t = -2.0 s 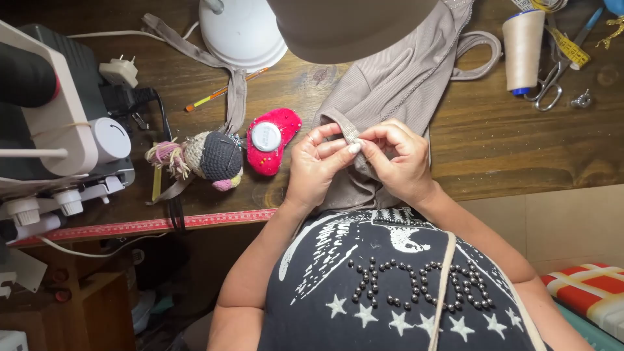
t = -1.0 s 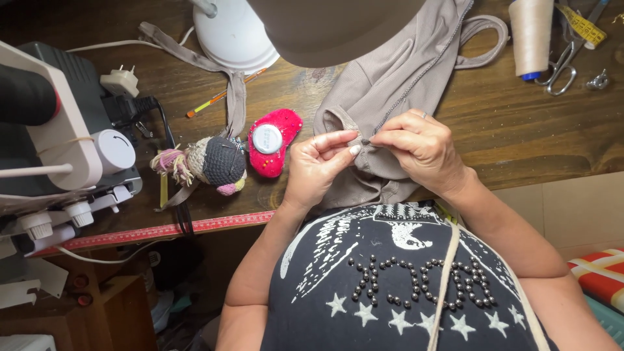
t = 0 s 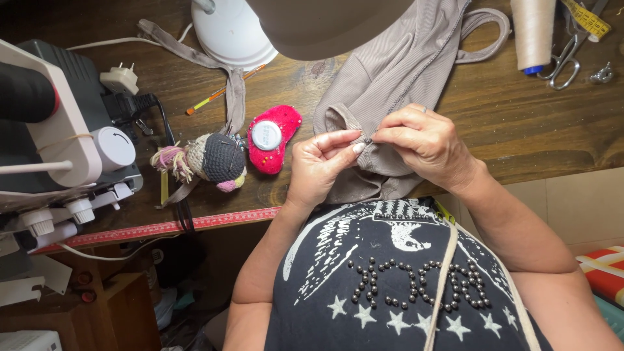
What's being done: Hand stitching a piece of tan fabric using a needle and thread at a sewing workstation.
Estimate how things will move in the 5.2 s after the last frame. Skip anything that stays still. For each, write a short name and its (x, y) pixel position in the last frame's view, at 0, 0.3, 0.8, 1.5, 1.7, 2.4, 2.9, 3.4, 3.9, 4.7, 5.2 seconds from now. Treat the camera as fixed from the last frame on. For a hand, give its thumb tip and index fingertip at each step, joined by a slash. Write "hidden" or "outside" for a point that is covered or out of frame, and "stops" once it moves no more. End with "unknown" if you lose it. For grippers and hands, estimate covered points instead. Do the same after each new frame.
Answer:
tan ribbed garment: (388, 93) (387, 93) (389, 94) (388, 92) (388, 92) (387, 93) (386, 94) (390, 97) (389, 103) (379, 106) (379, 99)
sewing needle with thread: (371, 141) (372, 142) (369, 143) (369, 138) (363, 151) (365, 151) (437, 185) hidden hidden hidden hidden
left hand: (362, 148)/(357, 130) (362, 150)/(357, 132) (362, 150)/(356, 132) (361, 147)/(356, 129) (361, 142)/(355, 126) (365, 142)/(359, 128) (368, 145)/(366, 141) (375, 146)/(378, 121) (400, 156)/(401, 152) (387, 145)/(393, 149) (386, 142)/(389, 146)
right hand: (378, 131)/(376, 142) (382, 130)/(377, 142) (381, 132)/(377, 145) (373, 148)/(372, 137) (363, 158)/(363, 152) (372, 162)/(361, 158) (470, 173)/(475, 153) (373, 156)/(397, 130) (438, 156)/(430, 138) (419, 158)/(407, 160) (405, 145)/(402, 153)

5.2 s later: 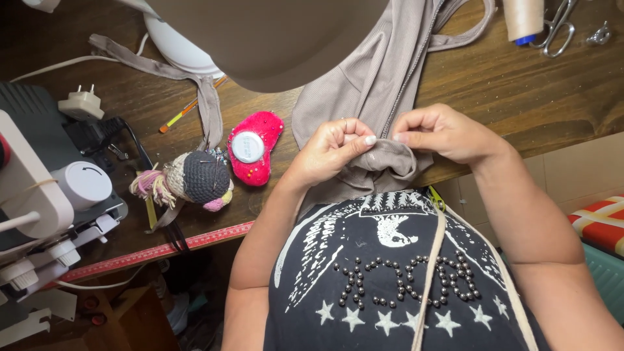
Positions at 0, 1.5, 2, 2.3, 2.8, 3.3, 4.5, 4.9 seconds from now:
sewing needle with thread: hidden (380, 141) (378, 140) hidden hidden hidden (394, 154) (431, 182)
left hand: (375, 141)/(379, 144) (371, 151)/(379, 145) (366, 149)/(372, 144) (371, 157)/(375, 140) (367, 156)/(367, 125) (368, 160)/(368, 127) (379, 155)/(369, 134) (381, 155)/(369, 137)
right hand: (395, 141)/(394, 149) (385, 142)/(383, 138) (381, 145)/(380, 145) (380, 146)/(380, 146) (380, 148)/(382, 147) (380, 147)/(381, 148) (394, 162)/(399, 163) (466, 202)/(455, 193)

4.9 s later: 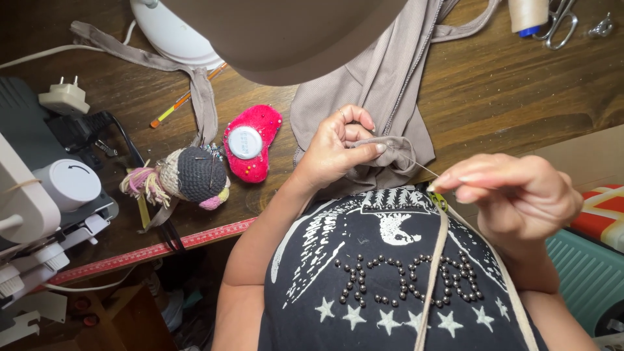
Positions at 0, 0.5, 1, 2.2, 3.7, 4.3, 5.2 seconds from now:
sewing needle with thread: (435, 175) (391, 144) (391, 144) (385, 144) (385, 151) (381, 154) (398, 160)
left hand: (381, 148)/(369, 129) (371, 143)/(375, 133) (374, 151)/(376, 129) (371, 153)/(365, 131) (373, 158)/(364, 130) (378, 158)/(365, 130) (378, 152)/(366, 130)
right hand: (472, 195)/(460, 186) (400, 144)/(396, 148) (404, 142)/(398, 147) (393, 142)/(392, 145) (390, 149)/(390, 147) (384, 155)/(378, 156) (417, 169)/(403, 166)

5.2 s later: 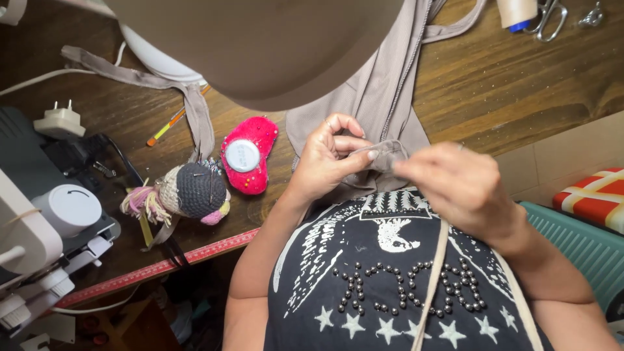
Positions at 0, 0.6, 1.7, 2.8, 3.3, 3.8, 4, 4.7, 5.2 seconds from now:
tan ribbed garment: (369, 101) (367, 102) (368, 104) (367, 102) (362, 101) (363, 101) (363, 101) (364, 101) (371, 87)
sewing needle with thread: (394, 167) (392, 150) (394, 153) (386, 152) (381, 154) (383, 156) (383, 156) (378, 156) (378, 167)
right hand: (414, 175)/(399, 172) (412, 147)/(404, 153) (413, 144)/(400, 153) (395, 147)/(392, 149) (390, 149)/(386, 151) (387, 151)/(387, 151) (388, 152)/(387, 151) (387, 158)/(382, 153) (385, 169)/(379, 170)

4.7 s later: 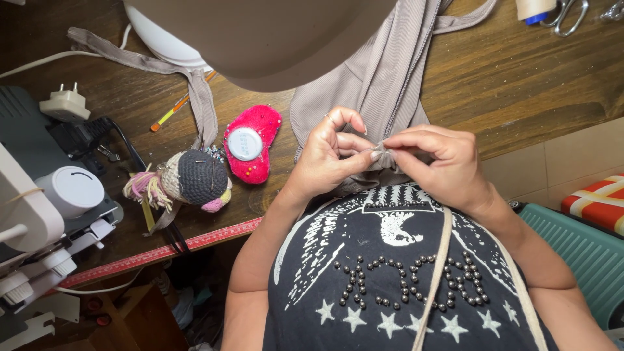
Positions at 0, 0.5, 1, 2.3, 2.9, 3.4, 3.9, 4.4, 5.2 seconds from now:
tan ribbed garment: (369, 92) (377, 78) (376, 84) (368, 90) stops
sewing needle with thread: (381, 147) (380, 158) (383, 200) (392, 145) (385, 140) (388, 143) stops
left hand: (375, 159)/(365, 130) (379, 159)/(374, 135) (376, 148)/(390, 132) (380, 157)/(386, 129) (373, 153)/(380, 121) (380, 155)/(377, 108) (377, 155)/(375, 110) (373, 150)/(373, 114) (372, 153)/(372, 120)
right hand: (390, 150)/(385, 145) (388, 160)/(381, 161) (407, 236)/(393, 230) (407, 142)/(401, 148) (392, 142)/(392, 145) (397, 138)/(398, 147) (400, 141)/(393, 144) (394, 140)/(389, 142) (391, 144)/(388, 144)

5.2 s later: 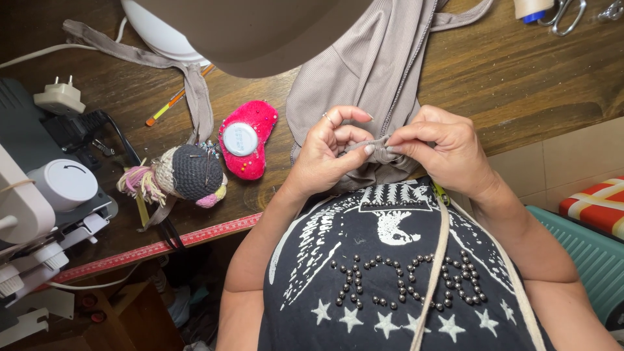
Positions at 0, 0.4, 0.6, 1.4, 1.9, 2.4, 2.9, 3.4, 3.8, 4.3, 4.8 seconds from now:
sewing needle with thread: (384, 143) (384, 143) (384, 144) (382, 148) (379, 148) (373, 181) (372, 193) (371, 193) (401, 154) (395, 149) (394, 150)
left hand: (370, 151)/(371, 118) (371, 152)/(370, 126) (370, 152)/(367, 124) (375, 157)/(365, 131) (378, 150)/(363, 132) (376, 145)/(389, 130) (376, 147)/(397, 136) (372, 148)/(393, 135) (377, 149)/(390, 128) stops
right hand: (389, 142)/(386, 142) (387, 144)/(387, 141) (388, 144)/(387, 142) (385, 148)/(390, 147) (384, 163)/(385, 143) (393, 191)/(372, 194) (396, 228)/(386, 220) (393, 217)/(378, 213) (412, 146)/(412, 150) stops

